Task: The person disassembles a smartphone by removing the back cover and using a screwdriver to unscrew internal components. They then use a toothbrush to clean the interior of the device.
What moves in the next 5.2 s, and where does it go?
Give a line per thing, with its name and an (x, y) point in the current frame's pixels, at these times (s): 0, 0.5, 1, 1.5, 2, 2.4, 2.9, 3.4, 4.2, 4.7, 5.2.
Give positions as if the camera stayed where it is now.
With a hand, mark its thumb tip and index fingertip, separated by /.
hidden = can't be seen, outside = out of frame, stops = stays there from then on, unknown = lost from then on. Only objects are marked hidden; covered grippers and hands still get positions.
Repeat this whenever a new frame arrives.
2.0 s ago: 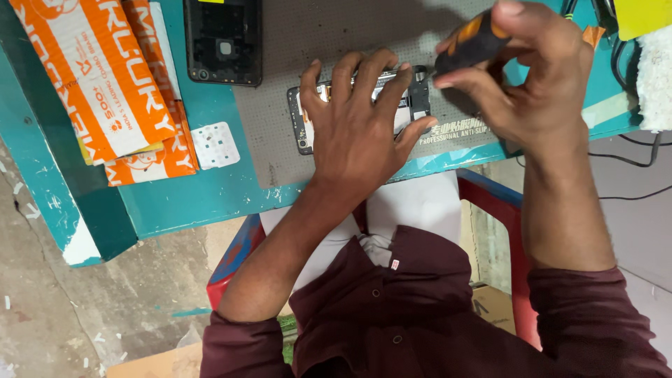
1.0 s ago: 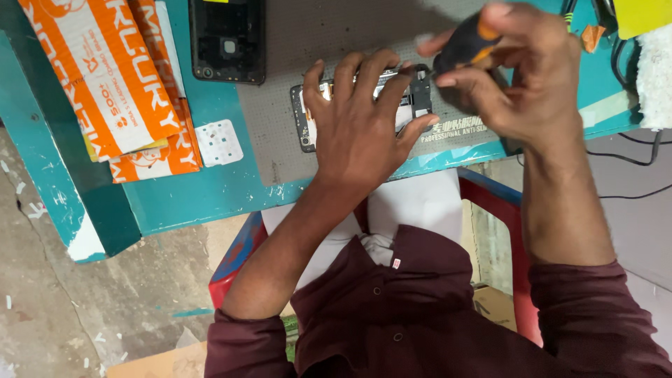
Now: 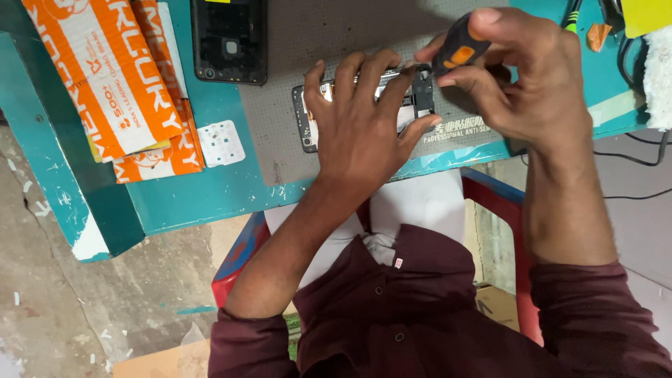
black and orange screwdriver: (460, 46) (465, 45) (454, 48) (452, 49) (458, 41) (566, 11) (571, 25) (569, 36) (565, 91) (575, 122) (577, 136)
left hand: (438, 125)/(406, 73) (436, 125)/(404, 73) (340, 83)/(331, 57) (280, 32)/(279, 26) (291, 15)/(295, 4) (290, 13)/(291, 12) (302, 0)/(296, 9) (314, 12)/(307, 9) (427, 89)/(416, 81) (413, 83)/(410, 82) (419, 86)/(409, 83)
right hand: (415, 88)/outside (440, 58)/(481, 7) (431, 77)/(481, 20) (431, 56)/(486, 15) (425, 62)/(505, 9) (518, 38)/outside (529, 41)/(646, 5) (523, 50)/(643, 8) (506, 92)/(655, 73) (514, 115)/(573, 102) (513, 131)/(574, 118)

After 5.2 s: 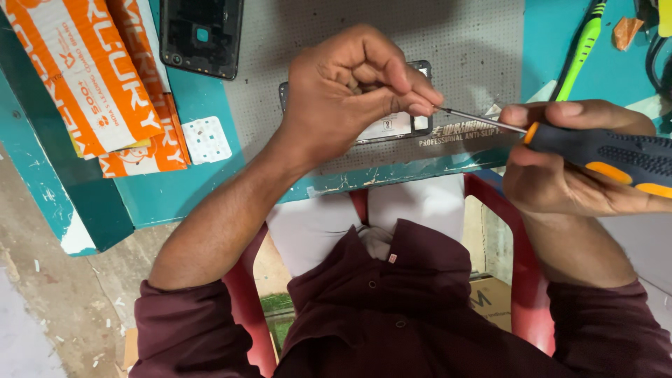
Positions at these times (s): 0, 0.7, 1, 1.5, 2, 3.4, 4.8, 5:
black and orange screwdriver: (588, 148) (565, 114) (541, 73) (525, 69) (513, 74) (487, 42) (476, 100) (480, 95)
left hand: (414, 87)/(401, 84) (423, 85)/(420, 86) (385, 66)/(424, 62) (390, 68)/(416, 47) (380, 68)/(415, 45) (289, 6)/outside (314, 35)/(308, 15) (335, 47)/(336, 32)
right hand: (519, 136)/(585, 129) (503, 111)/(651, 112) (482, 71)/(633, 87) (468, 69)/(588, 76) (451, 49)/(607, 35) (446, 72)/(543, 5) (444, 121)/(512, 37) (435, 120)/(512, 27)

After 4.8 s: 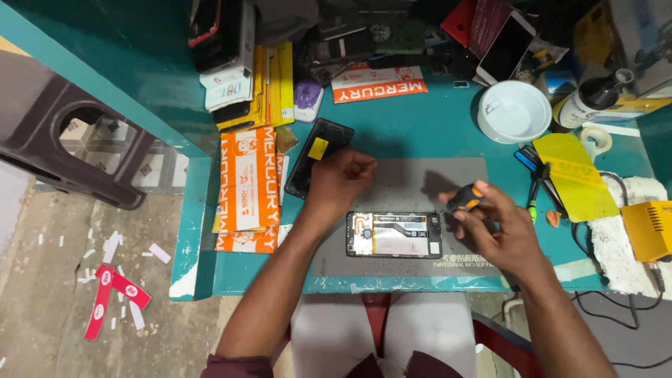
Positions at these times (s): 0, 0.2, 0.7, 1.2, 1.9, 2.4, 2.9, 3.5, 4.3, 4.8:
black and orange screwdriver: (464, 200) (466, 196) (457, 189) (461, 180) (457, 177) (461, 176) (456, 175) (456, 177) (457, 178) (507, 177)
left hand: (372, 173)/(370, 164) (384, 179)/(384, 173) (399, 185)/(400, 176) (403, 183)/(404, 169) (404, 183)/(406, 167) stops
right hand: (448, 215)/(475, 169) (443, 214)/(474, 165) (442, 203)/(468, 162) (437, 195)/(466, 154) (427, 186)/(463, 143) (431, 187)/(468, 144) (436, 197)/(467, 154) (435, 191)/(465, 152) (442, 190)/(471, 162) (480, 182)/(561, 154)

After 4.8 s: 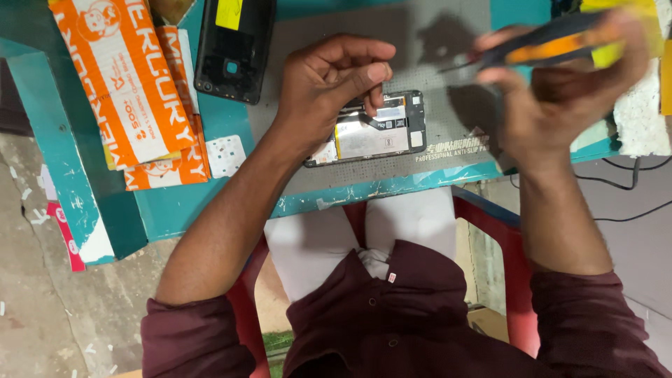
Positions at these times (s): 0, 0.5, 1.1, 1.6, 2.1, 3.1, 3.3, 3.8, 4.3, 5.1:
black and orange screwdriver: (538, 47) (527, 90) (517, 107) (517, 108) (515, 108) (547, 87) (537, 104) (500, 154) (489, 159) (484, 163)
left hand: (381, 73)/(389, 52) (396, 81)/(407, 61) (396, 78)/(407, 62) (397, 78)/(407, 63) (397, 79)/(408, 63) (405, 86)/(412, 73) (403, 82)/(408, 64) (399, 80)/(407, 61) (399, 77)/(407, 58) (397, 77)/(403, 55)
right hand: (494, 59)/outside (482, 87)/(654, 79) (462, 99)/(608, 109) (458, 93)/(609, 113) (464, 99)/(601, 124) (493, 79)/outside (487, 84)/outside (596, 196)/(493, 126) (550, 207)/(479, 136) (453, 168)/(468, 133)

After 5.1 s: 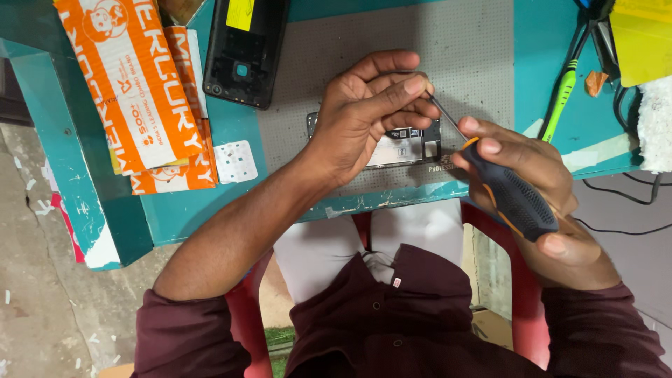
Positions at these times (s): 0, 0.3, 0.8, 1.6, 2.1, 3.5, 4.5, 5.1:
black and orange screwdriver: (498, 175) (517, 165) (548, 92) (498, 88) (489, 90) (465, 85) (472, 58) (476, 66)
left hand: (411, 84)/(418, 59) (414, 89)/(419, 67) (416, 108)/(425, 103) (388, 97)/(424, 63) (390, 100)/(432, 64) (304, 41)/(313, 19) (328, 43)/(328, 38) (334, 30)/(326, 27)
right hand: (465, 178)/(483, 144) (476, 154)/(570, 148) (495, 100)/(641, 71) (463, 104)/(549, 73) (454, 106)/(535, 75) (438, 99)/(501, 51) (442, 89)/(507, 33) (442, 93)/(505, 49)

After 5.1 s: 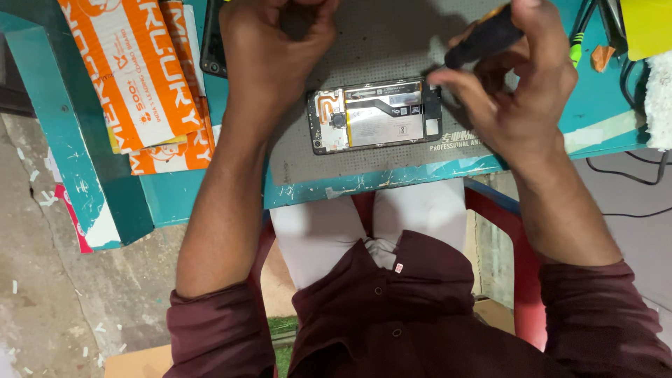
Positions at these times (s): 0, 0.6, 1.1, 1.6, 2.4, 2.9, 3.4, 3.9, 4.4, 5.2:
black and orange screwdriver: (482, 39) (475, 39) (468, 44) (465, 48) (467, 47) (472, 45) (480, 38) (587, 50) (561, 105) (529, 135)
left hand: (334, 5)/(325, 1) (342, 5)/(347, 14) (344, 6)/(347, 14) (363, 21)/(358, 14) (355, 14)/(350, 14) (357, 14)/(351, 14) (368, 24)/(361, 10) (402, 73)/(398, 22) (426, 100)/(436, 48) (428, 99)/(447, 58)
right hand: (445, 70)/(513, 17) (436, 72)/(508, 13) (427, 74)/(503, 12) (430, 72)/(500, 14) (430, 76)/(502, 20) (433, 86)/(504, 26) (442, 77)/(511, 20) (535, 63)/(654, 24) (489, 109)/outside (645, 165)/(504, 117)

